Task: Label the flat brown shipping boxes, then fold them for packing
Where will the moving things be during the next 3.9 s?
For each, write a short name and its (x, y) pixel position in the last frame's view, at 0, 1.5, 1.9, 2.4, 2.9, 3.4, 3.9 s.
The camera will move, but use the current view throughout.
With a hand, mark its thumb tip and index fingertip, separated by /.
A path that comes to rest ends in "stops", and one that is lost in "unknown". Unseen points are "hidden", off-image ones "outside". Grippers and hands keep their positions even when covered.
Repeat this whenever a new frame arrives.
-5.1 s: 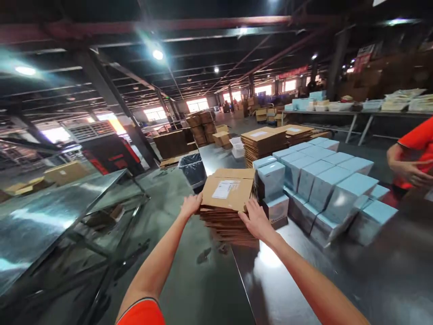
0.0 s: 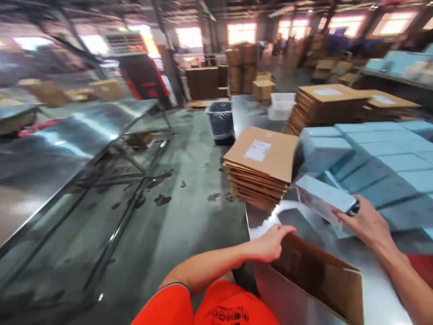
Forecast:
brown cardboard shipping box: (315, 284) (305, 294) (382, 297) outside hidden hidden hidden
brown cardboard shipping box: (262, 152) (262, 152) (262, 152) (262, 152) (267, 156) (257, 158) (329, 270)
left hand: (278, 246)/(297, 231) (290, 265)/(283, 259) (368, 269)/(352, 267) outside (282, 166)/(281, 159) (230, 160)/(228, 150) (290, 243)/(300, 246)
right hand: (344, 214)/(364, 206) outside/(345, 307) (314, 324)/(324, 315) outside/(325, 316) (311, 253)/(318, 239) (293, 205)/(304, 188) (388, 271)/(397, 261)

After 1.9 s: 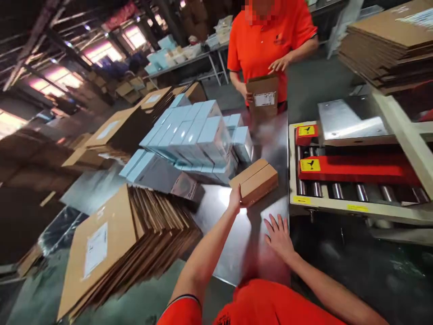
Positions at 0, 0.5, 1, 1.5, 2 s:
brown cardboard shipping box: (254, 182) (308, 148) hidden hidden hidden
brown cardboard shipping box: (98, 246) (98, 246) (98, 232) (78, 258) (208, 233)
left hand: (238, 182)/(241, 186) (299, 144)/(292, 148) (96, 237)/(98, 228) outside (156, 283)/(171, 263)
right hand: (266, 233)/(264, 221) (269, 237)/(264, 221) (216, 221)/(211, 207) (122, 262)/(130, 226) (204, 204)/(218, 179)

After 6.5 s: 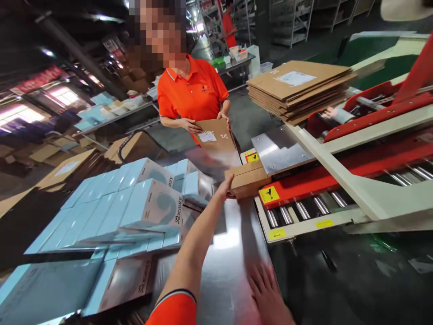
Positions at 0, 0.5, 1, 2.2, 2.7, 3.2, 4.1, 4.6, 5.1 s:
light blue product box: (154, 206) (154, 206) (154, 206) (154, 206) (154, 206) (154, 206) (147, 202) (185, 188) (230, 221)
left hand: (232, 173)/(234, 180) outside/(114, 311) unknown
right hand: (256, 290)/(246, 274) (222, 285)/(218, 269) outside (227, 305)/(213, 263) outside (190, 299)/(202, 297) (141, 211)/(121, 204) (182, 203)/(192, 185) (241, 237)/(241, 233)

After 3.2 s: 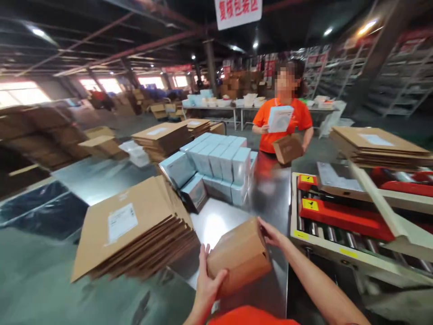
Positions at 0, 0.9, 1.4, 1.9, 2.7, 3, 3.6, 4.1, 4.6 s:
brown cardboard shipping box: (238, 257) (210, 230) (236, 238) (228, 247) (207, 270) (216, 276) (230, 259) (233, 249) (268, 196)
light blue product box: (242, 165) (241, 162) (264, 167) (274, 204) (254, 245) (248, 225) (241, 259) hidden hidden
left hand: (223, 261)/(201, 242) (211, 224)/(212, 215) (241, 217)/(238, 203) unknown
right hand: (256, 212)/(252, 222) (244, 163)/(235, 155) (270, 170)/(275, 166) (286, 211)/(282, 212) (269, 241)/(260, 236) (258, 244)/(265, 225) (252, 250)/(249, 234) (252, 248)/(248, 241) (257, 257)/(259, 247)

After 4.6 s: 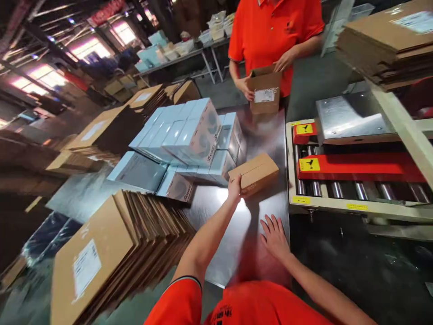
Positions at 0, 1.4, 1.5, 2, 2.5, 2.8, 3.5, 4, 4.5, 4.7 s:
brown cardboard shipping box: (89, 262) (58, 274) (23, 289) (212, 249) (218, 254) (223, 269) (202, 254) (194, 226) (210, 269) (217, 261)
light blue product box: (137, 172) (137, 172) (137, 172) (137, 172) (137, 172) (137, 172) (137, 172) (134, 163) (232, 213) (237, 236)
left hand: (239, 174)/(237, 175) outside/(30, 319) outside (183, 279)/(194, 261) (200, 250)/(198, 241) (204, 249)/(208, 239) (183, 226)/(188, 211) (193, 225)/(199, 218) (195, 221)/(202, 216) (198, 227)/(200, 225)
right hand: (260, 233)/(260, 222) (115, 290)/(117, 258) (110, 287)/(111, 248) (225, 209)/(239, 174) (238, 232)/(234, 220) (246, 211)/(243, 217) (179, 222)/(177, 220) (121, 167)/(102, 168) (231, 235)/(233, 199) (255, 241)/(252, 206)

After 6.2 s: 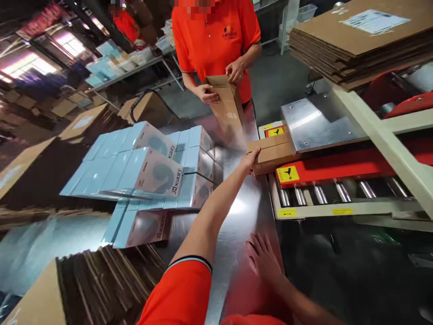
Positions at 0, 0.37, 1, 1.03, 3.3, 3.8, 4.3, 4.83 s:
brown cardboard shipping box: (272, 152) (282, 157) hidden hidden hidden hidden hidden hidden
brown cardboard shipping box: (34, 298) (34, 298) outside outside (183, 300) outside (173, 306) (209, 315)
light blue product box: (142, 226) (142, 226) (142, 226) (142, 226) (142, 226) (142, 226) (129, 223) (207, 268)
left hand: (258, 147)/(256, 156) (220, 210)/(220, 193) outside outside unknown
right hand: (251, 254)/(245, 242) (249, 248)/(243, 239) outside outside (209, 298)/(197, 291) (126, 242)/(112, 236) (114, 240)/(103, 244) (211, 301)/(213, 246)

